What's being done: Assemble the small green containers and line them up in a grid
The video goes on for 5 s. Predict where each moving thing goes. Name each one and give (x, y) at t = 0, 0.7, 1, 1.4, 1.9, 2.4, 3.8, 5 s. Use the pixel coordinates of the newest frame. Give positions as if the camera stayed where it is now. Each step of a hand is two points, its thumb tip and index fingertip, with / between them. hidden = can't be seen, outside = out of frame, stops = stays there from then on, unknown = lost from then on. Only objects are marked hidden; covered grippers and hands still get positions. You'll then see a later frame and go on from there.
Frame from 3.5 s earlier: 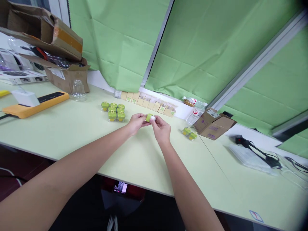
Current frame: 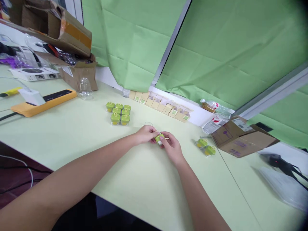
green container lid: (159, 138) (162, 142) (164, 142) (168, 138) (168, 139) (157, 139) hidden (107, 110)
small white insert: (160, 142) (162, 146) (162, 147) (167, 141) (166, 142) hidden hidden hidden
small clear container cup: (149, 125) (149, 125) (153, 131) (151, 131) (152, 139) (155, 145) hidden (107, 115)
left hand: (162, 133)/(157, 135) (163, 138)/(159, 141) (160, 132)/(160, 131) (153, 136)/(154, 130) (152, 151)/(158, 134) (152, 150)/(156, 141) unknown
right hand: (160, 137)/(160, 134) (159, 145)/(159, 140) (163, 145)/(163, 140) (171, 136)/(174, 137) (173, 133)/(174, 137) (159, 135)/(159, 136) (161, 137)/(160, 138) (214, 150)/(224, 149)

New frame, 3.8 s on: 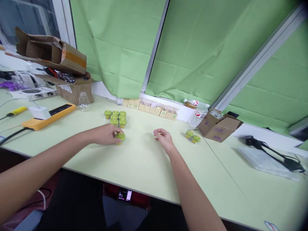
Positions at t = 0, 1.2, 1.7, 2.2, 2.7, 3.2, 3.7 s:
green container lid: (196, 138) hidden (193, 138) (152, 133) (162, 132) (157, 132) hidden
small clear container cup: (194, 142) hidden hidden (151, 137) (147, 131) (141, 128) hidden
right hand: (154, 131)/(154, 132) (198, 136)/(205, 134) (194, 137)/(195, 137) (155, 129)/(155, 130) (164, 127)/(164, 130) (154, 132)/(153, 132) (154, 135)/(154, 133)

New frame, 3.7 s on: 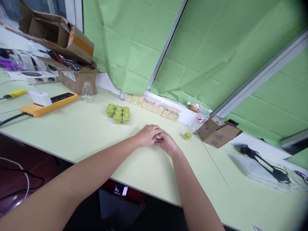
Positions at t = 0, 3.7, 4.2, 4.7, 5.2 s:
green container lid: hidden (154, 135) (152, 124) (155, 128) (157, 132)
left hand: (155, 136)/(165, 132) (153, 139)/(159, 133) (153, 130)/(155, 122) (154, 133)/(158, 126) (152, 134)/(161, 127)

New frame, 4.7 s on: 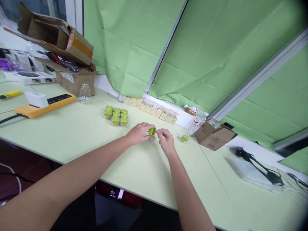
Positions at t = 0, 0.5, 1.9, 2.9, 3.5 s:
green container lid: (152, 131) (154, 134) (147, 126) (148, 138) (147, 139)
left hand: (152, 136)/(156, 128) (150, 136)/(159, 130) (148, 132)/(151, 124) (151, 143)/(152, 137) (152, 144)/(154, 137)
right hand: (158, 131)/(156, 132) (155, 133)/(154, 133) (162, 133)/(163, 135) (158, 134)/(159, 135) (159, 136)/(158, 136)

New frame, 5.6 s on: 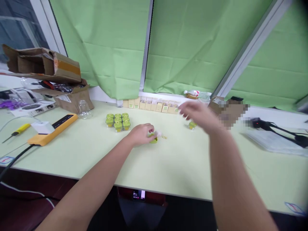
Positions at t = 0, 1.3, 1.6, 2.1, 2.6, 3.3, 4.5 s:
green container lid: (154, 138) (155, 130) (155, 131) (154, 132) (154, 131) (155, 125) (157, 129)
left hand: (156, 137)/(153, 134) (155, 134)/(160, 128) (155, 133)/(160, 128) (154, 133)/(159, 129) (154, 133)/(159, 128) (155, 130)/(158, 122) (156, 133)/(162, 125)
right hand: (174, 118)/(175, 119) (157, 131)/(156, 131) (158, 130)/(156, 131) (157, 131)/(154, 134) (156, 129)/(155, 133) (156, 125)/(156, 124) (157, 127)/(157, 128)

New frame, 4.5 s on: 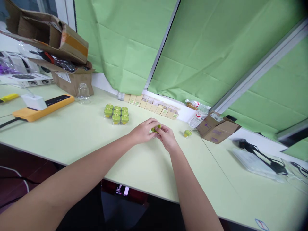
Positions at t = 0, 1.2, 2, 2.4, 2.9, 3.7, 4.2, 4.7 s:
green container lid: (156, 128) (158, 126) (152, 120) (151, 120) (149, 119) (152, 121) stops
small white insert: (154, 135) (154, 135) (154, 135) (156, 134) (158, 126) (157, 125) (155, 124) (155, 123)
left hand: (154, 132)/(162, 126) (156, 123)/(157, 124) (152, 117)/(150, 119) (150, 118)/(148, 120) (148, 117)/(147, 120) (152, 119)/(150, 120) stops
right hand: (156, 127)/(156, 128) (158, 126)/(156, 124) (156, 126)/(155, 124) (154, 135)/(154, 132) (156, 127)/(160, 124) (156, 126)/(160, 123) (154, 125)/(157, 122) (152, 127)/(156, 120)

